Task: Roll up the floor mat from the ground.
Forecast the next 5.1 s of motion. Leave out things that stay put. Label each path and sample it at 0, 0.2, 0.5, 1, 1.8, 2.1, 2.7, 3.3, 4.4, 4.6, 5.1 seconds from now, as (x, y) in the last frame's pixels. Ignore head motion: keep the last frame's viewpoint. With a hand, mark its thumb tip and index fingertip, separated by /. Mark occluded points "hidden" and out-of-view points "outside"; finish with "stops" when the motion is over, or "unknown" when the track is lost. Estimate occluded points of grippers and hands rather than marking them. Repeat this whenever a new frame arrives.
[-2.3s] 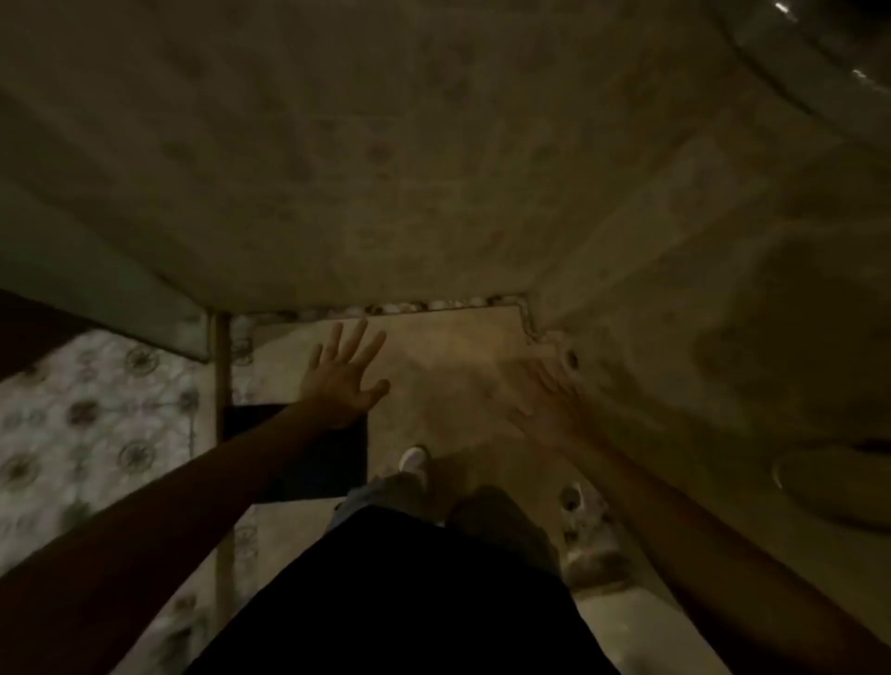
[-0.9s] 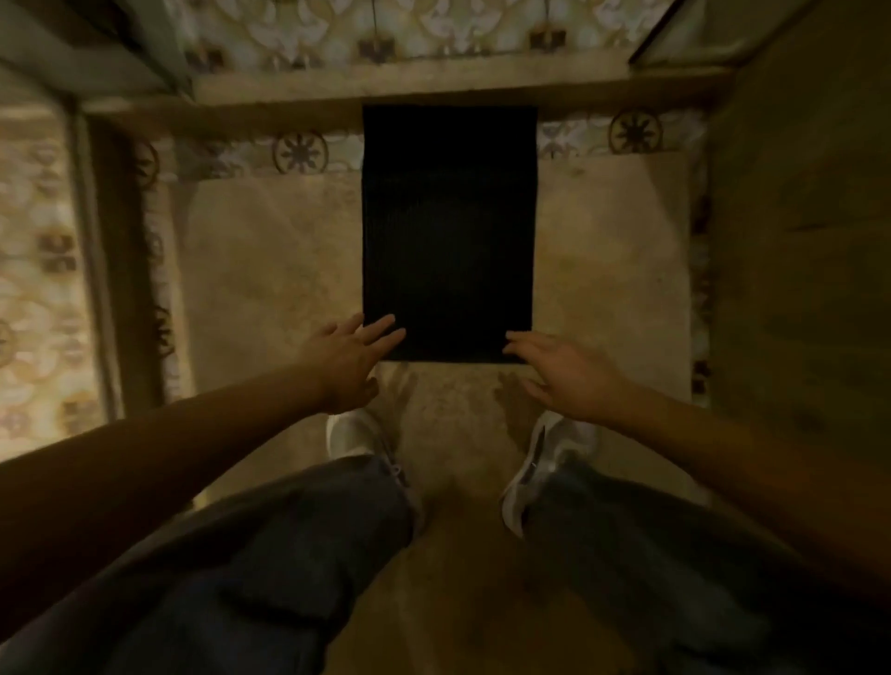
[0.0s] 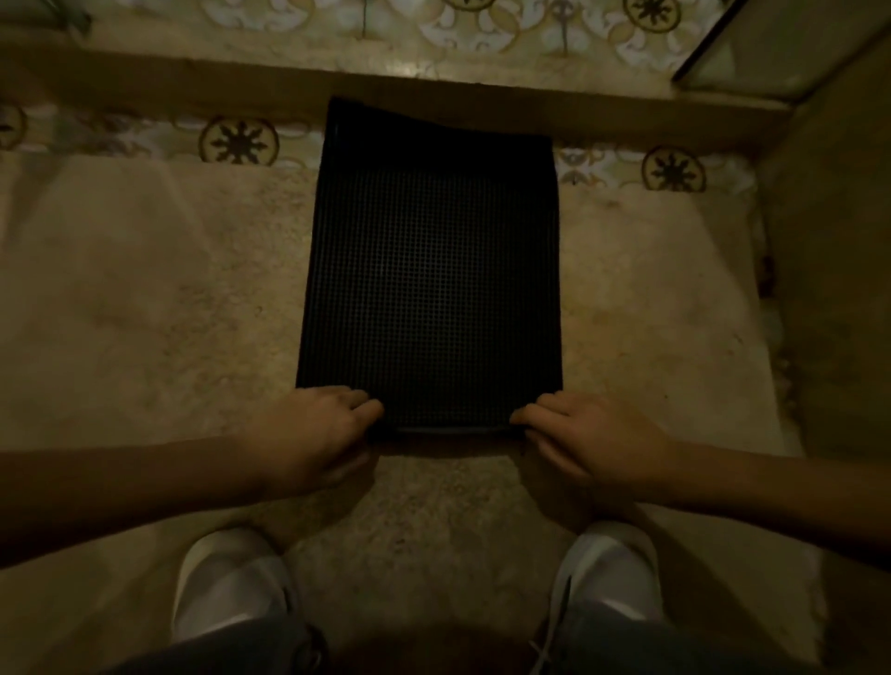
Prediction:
black rubber floor mat: (433, 278) (430, 290) (427, 288) (432, 283) (433, 259) (433, 251) (432, 233) (436, 229) (436, 238) (438, 235) (438, 220)
left hand: (380, 445)/(382, 419) (380, 425)/(398, 407) (361, 446)/(404, 406) (385, 433)/(395, 402) (409, 398)/(400, 366) (404, 393)/(404, 358) (406, 369)/(405, 319) (415, 341)/(398, 292) (420, 304)/(402, 294) (421, 301)/(401, 274) (421, 296)/(406, 249)
right hand: (530, 436)/(517, 421) (544, 429)/(505, 406) (546, 460)/(503, 425) (522, 439)/(502, 400) (518, 376)/(489, 347) (515, 393)/(496, 352) (483, 356)/(482, 328) (475, 339)/(487, 293) (483, 308)/(492, 291) (488, 280)/(496, 281) (463, 287)/(477, 251)

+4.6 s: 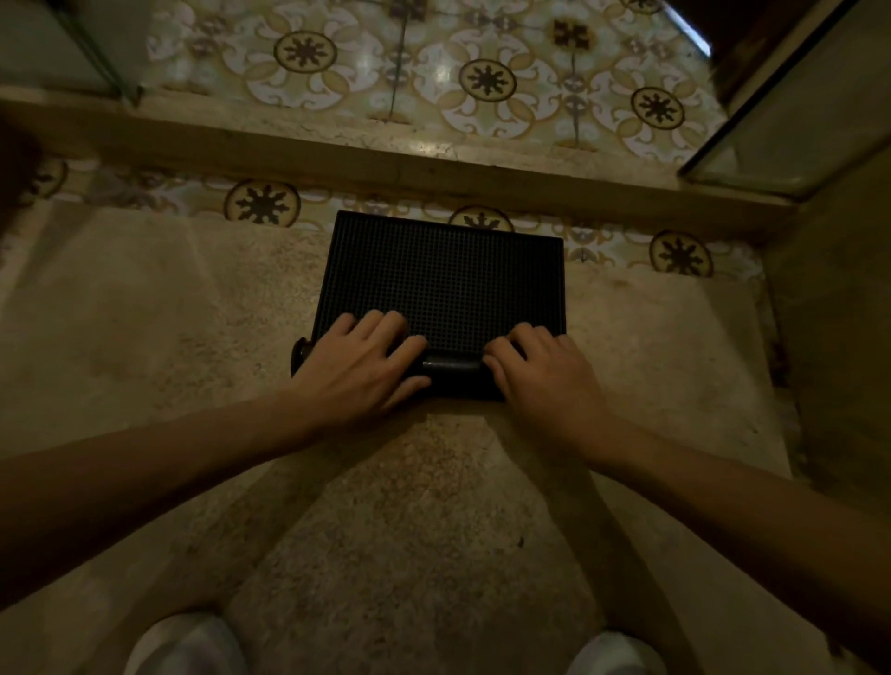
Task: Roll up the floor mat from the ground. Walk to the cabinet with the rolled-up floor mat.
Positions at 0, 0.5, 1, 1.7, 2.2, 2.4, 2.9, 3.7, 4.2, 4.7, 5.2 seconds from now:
black rubber floor mat: (444, 312) (445, 300) (445, 287) (448, 268) (447, 253) (448, 248) (448, 248) (457, 260) outside hidden hidden
left hand: (422, 372)/(405, 342) (423, 366)/(412, 317) (429, 337)/(407, 291) (439, 290)/(412, 256) (448, 273)/(414, 235) (450, 279)/(431, 223) (437, 280)/(423, 220) (393, 285)/(399, 217) outside unknown
right hand: (493, 356)/(501, 354) (467, 359)/(483, 324) (467, 299)/(492, 301) (479, 250)/(488, 256) (477, 228)/(489, 238) (476, 210)/(490, 226) (451, 249)/(485, 230) (508, 294)/(529, 244) outside unknown

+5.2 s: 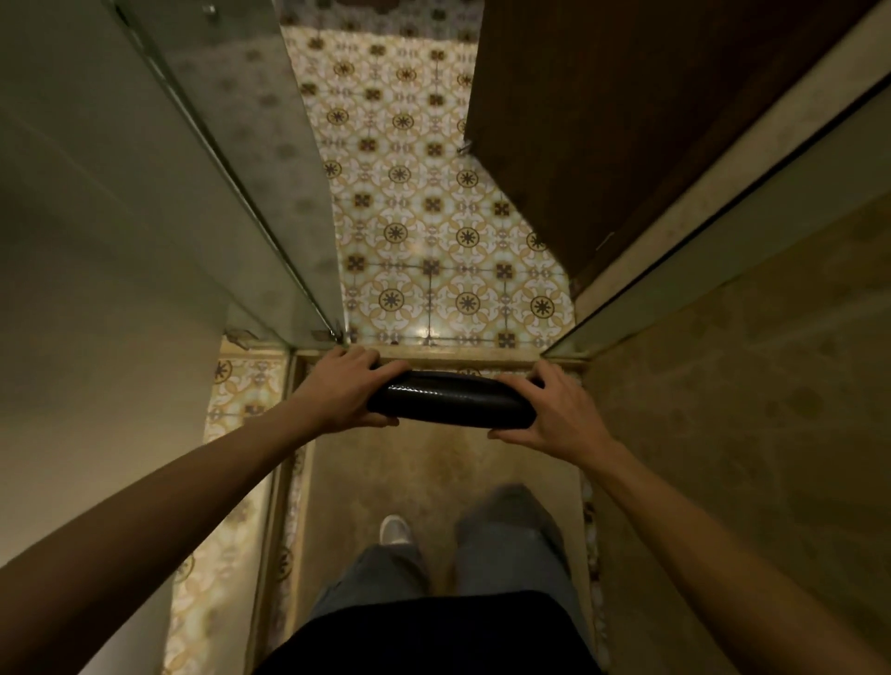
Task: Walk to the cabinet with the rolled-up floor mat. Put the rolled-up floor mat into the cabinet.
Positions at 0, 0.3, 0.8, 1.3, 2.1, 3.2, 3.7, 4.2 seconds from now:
black rubber floor mat: (451, 399) (464, 320) (479, 171) (450, 49) outside outside outside outside
left hand: (394, 424)/(404, 365) (415, 337)/(423, 291) (439, 179)/(441, 149) (419, 56)/(417, 39) outside outside outside outside
right hand: (493, 437)/(502, 378) (503, 353)/(512, 311) (516, 189)/(515, 163) (480, 53)/(480, 43) outside outside outside outside

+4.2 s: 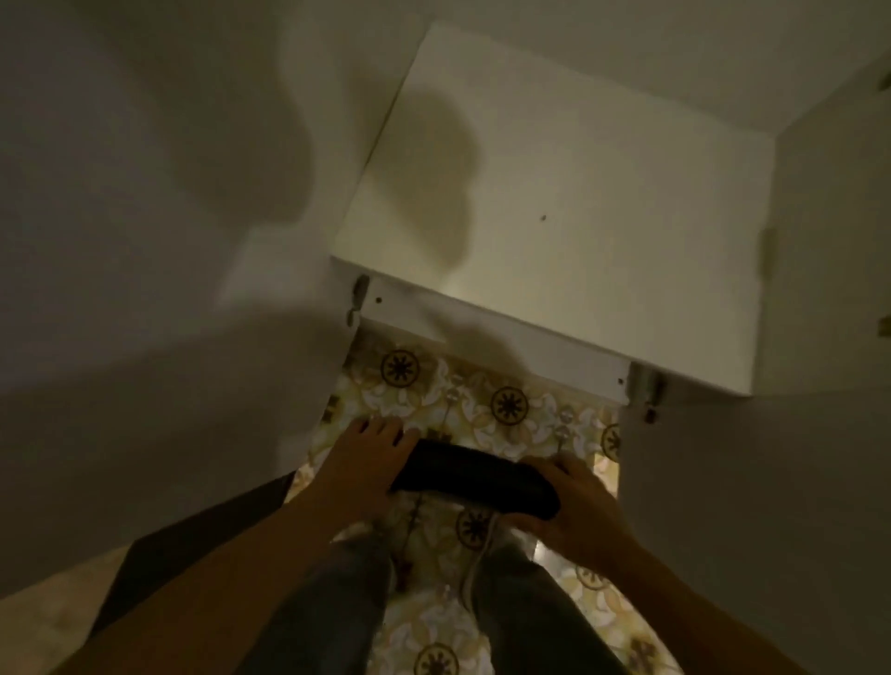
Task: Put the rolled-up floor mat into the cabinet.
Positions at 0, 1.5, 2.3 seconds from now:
black rubber floor mat: (471, 477) (445, 315) (440, 301)
left hand: (398, 489)/(412, 431) (405, 317)/(431, 286) (406, 306)/(423, 267)
right hand: (504, 519)/(519, 466) (465, 320)/(467, 312) (465, 325)/(468, 285)

